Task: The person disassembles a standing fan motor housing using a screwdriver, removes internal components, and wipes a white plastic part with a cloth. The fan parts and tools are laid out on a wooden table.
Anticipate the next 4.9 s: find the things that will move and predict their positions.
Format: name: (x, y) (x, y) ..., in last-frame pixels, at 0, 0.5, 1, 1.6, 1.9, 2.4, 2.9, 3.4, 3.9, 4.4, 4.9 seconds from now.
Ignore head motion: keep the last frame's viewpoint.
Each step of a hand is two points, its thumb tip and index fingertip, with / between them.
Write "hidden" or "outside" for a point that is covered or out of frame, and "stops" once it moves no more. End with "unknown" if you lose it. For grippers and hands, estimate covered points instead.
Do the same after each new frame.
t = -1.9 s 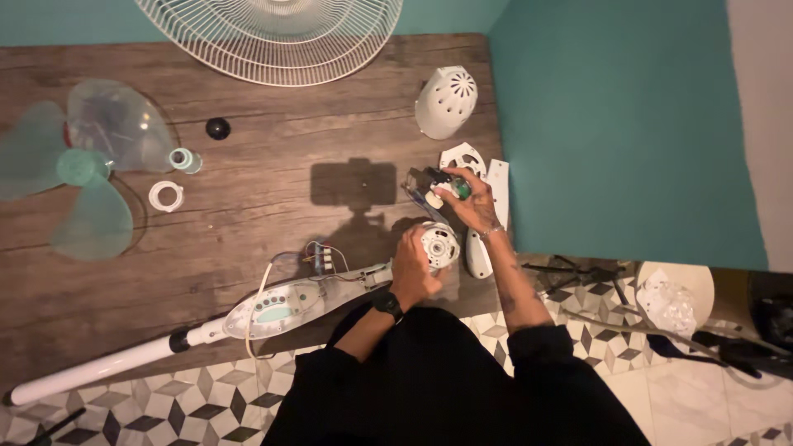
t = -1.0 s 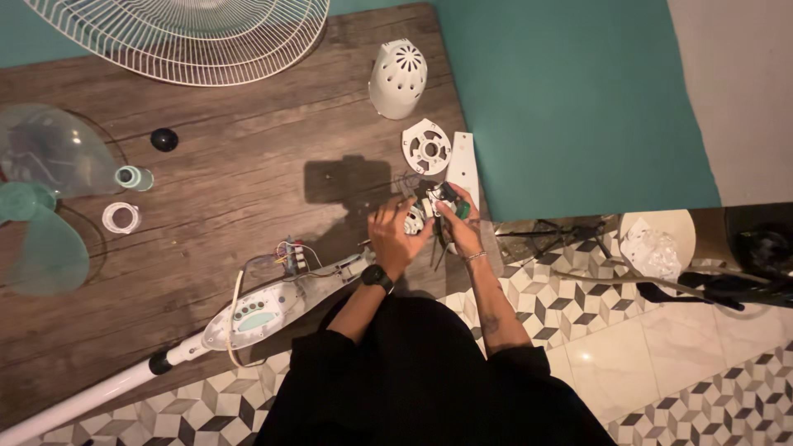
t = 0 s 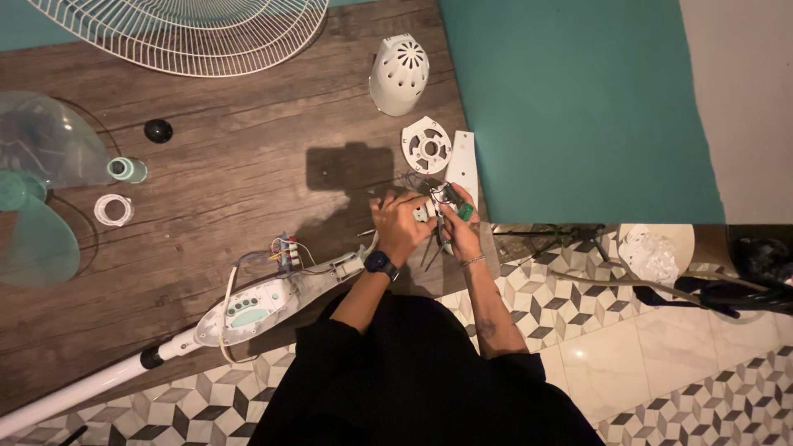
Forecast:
green-handled screwdriver: (462, 214) (480, 219) (512, 182) (491, 185) (488, 185) (484, 185) (523, 186) (467, 207) stops
left hand: (434, 220)/(426, 198) (438, 215)/(423, 196) (439, 226)/(428, 208) (439, 225)/(429, 209) (439, 226)/(429, 207) (439, 226)/(429, 209) (439, 225)/(430, 208) (436, 223)/(425, 204) (432, 221)/(418, 199) (444, 215)/(430, 190) (444, 211)/(429, 182)
right hand: (442, 207)/(453, 185) (479, 210)/(482, 184) (515, 171)/(537, 156) (485, 179)/(507, 162) (477, 182)/(500, 165) (470, 186)/(494, 167) (518, 177)/(543, 153) (440, 208)/(452, 189) (435, 205)/(445, 185) (446, 203)/(454, 199) (440, 200)/(449, 182)

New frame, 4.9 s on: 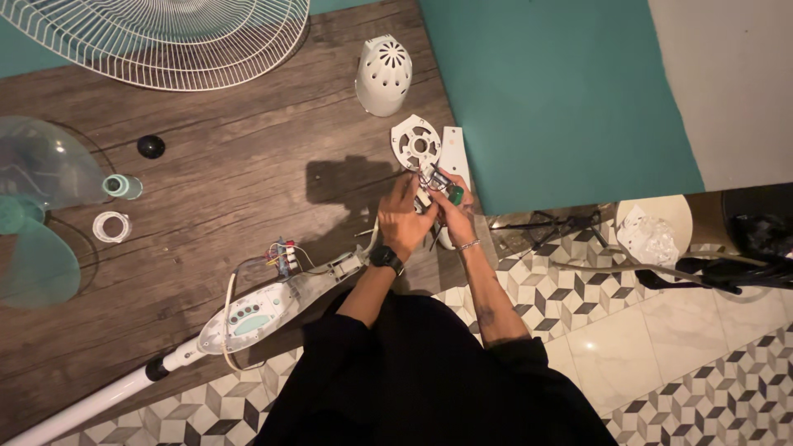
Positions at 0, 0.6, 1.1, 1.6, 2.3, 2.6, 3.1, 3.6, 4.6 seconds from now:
green-handled screwdriver: (455, 197) (503, 177) (484, 179) (476, 183) (462, 183) (457, 178) (457, 170) stops
right hand: (431, 191)/(439, 173) (511, 169)/(521, 154) (484, 177)/(508, 163) (468, 183)/(493, 169) (450, 185)/(472, 167) (440, 180)/(461, 161) (447, 178)/(464, 155) (443, 174)/(455, 151) (449, 173)/(451, 147)

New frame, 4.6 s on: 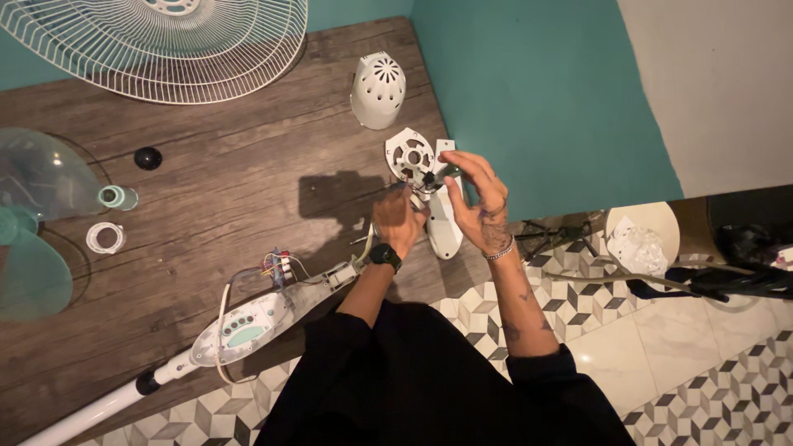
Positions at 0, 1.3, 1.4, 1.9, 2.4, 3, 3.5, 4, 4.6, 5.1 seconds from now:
green-handled screwdriver: (452, 172) (453, 176) (454, 178) (459, 173) (455, 175) (462, 176) (491, 172) (454, 190) stops
right hand: (444, 179)/(445, 154) (442, 184)/(450, 164) (441, 181)/(451, 163) (449, 179)/(464, 152) (459, 180)/(460, 156) (460, 180)/(469, 155) (480, 169)/(490, 149) (424, 196)/(430, 169) (433, 186)/(433, 170) (434, 185)/(434, 174)

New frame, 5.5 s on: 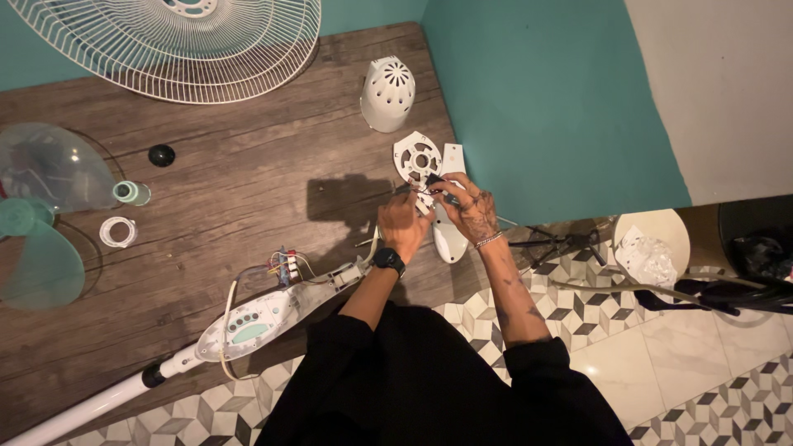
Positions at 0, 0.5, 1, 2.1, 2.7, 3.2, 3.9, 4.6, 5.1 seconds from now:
green-handled screwdriver: (456, 201) (454, 200) (454, 196) (439, 168) (410, 161) (413, 156) (449, 151) (450, 204) (455, 206)
round metal fan motor: (420, 207) (419, 206) (420, 205) (419, 218) (425, 218) (421, 217) (417, 213) (413, 215) (408, 230)
small black capacitor with wires: (434, 181) (434, 181) (433, 182) (407, 158) (382, 168) (376, 173) (360, 175) stops
left hand: (433, 214)/(418, 193) (430, 214)/(415, 190) (432, 212)/(415, 185) (433, 220)/(415, 196) (439, 210)/(417, 189) (435, 203)/(411, 186) (435, 206)/(409, 187) (436, 227)/(408, 190) (419, 255)/(399, 205)
right hand: (436, 198)/(434, 187) (439, 198)/(433, 189) (438, 197)/(436, 190) (413, 171)/(411, 166) (396, 173)/(390, 168) (388, 173)/(384, 171) (432, 160)/(423, 139) (426, 209)/(435, 191) (430, 205)/(439, 197)

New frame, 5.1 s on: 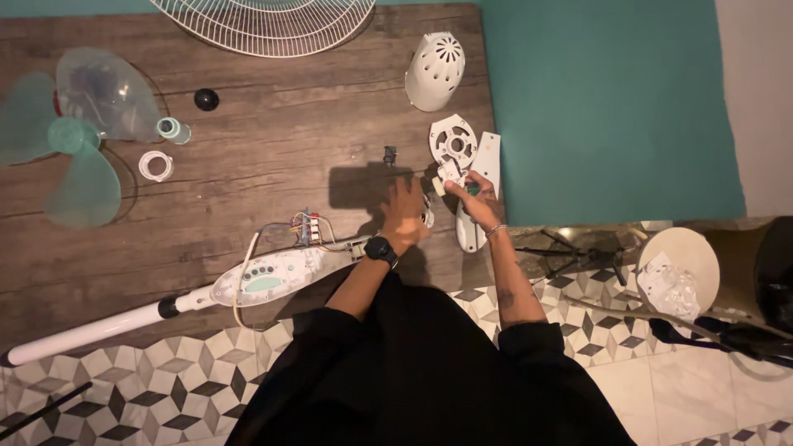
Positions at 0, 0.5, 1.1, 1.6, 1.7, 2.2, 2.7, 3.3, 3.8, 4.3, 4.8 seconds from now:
green-handled screwdriver: (472, 191) (483, 187) (472, 185) (452, 178) (450, 175) (431, 160) (417, 129) (434, 121) (433, 127) (437, 133) (436, 125)
round metal fan motor: (421, 211) (397, 192) (384, 190) (383, 191) (385, 192) (385, 183) stops
white plastic oscillation gearbox: (447, 175) (460, 172) (450, 172) (429, 164) (426, 162) (408, 148) (395, 120) (416, 112) (416, 121) (420, 125) (418, 116)
small black capacitor with wires: (390, 154) (390, 154) (390, 154) (390, 154) (390, 154) (390, 154) (390, 154) (377, 139) (370, 129) (372, 113) (371, 114)
left hand: (426, 233)/(416, 179) (413, 201)/(392, 176) (395, 187)/(372, 180) (385, 193)/(365, 178) (381, 195)/(361, 178) (351, 180)/(342, 163) (354, 163)/(350, 146) (352, 125)/(354, 129) (355, 110)/(357, 100) (373, 125)/(366, 113) (359, 134)/(347, 108)
right hand: (447, 184)/(458, 180) (457, 178)/(477, 173) (443, 175)/(458, 175) (425, 171)/(450, 164) (421, 170)/(444, 163) (402, 154)/(426, 147) (389, 123)/(403, 122) (408, 110)/(425, 123) (408, 117)/(423, 128) (414, 121)/(427, 130) (411, 114)/(427, 121)

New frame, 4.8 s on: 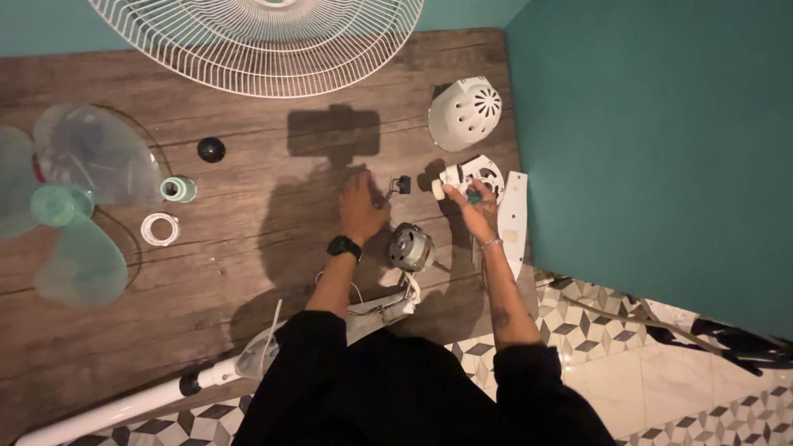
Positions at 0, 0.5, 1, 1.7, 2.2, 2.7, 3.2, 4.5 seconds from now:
green-handled screwdriver: (473, 198) (436, 170) (412, 158) (405, 157) (399, 156) (338, 213) (336, 218) (312, 249)
white plastic oscillation gearbox: (450, 180) (415, 158) (392, 157) (383, 156) (375, 165) (372, 153) stops
left hand: (385, 205)/(371, 175) (370, 239)/(357, 205) (370, 242)/(358, 207) (368, 242)/(358, 205) (358, 240)/(347, 210) (322, 261)/(301, 233) (320, 278)/(305, 247) (109, 220)/(78, 208)
right hand: (446, 189)/(461, 188) (409, 172)/(421, 158) (387, 172)/(405, 143) (383, 172)/(396, 153) (393, 164)/(401, 144) (336, 179)/(362, 178) (336, 205)/(351, 191) (313, 286)/(308, 262)

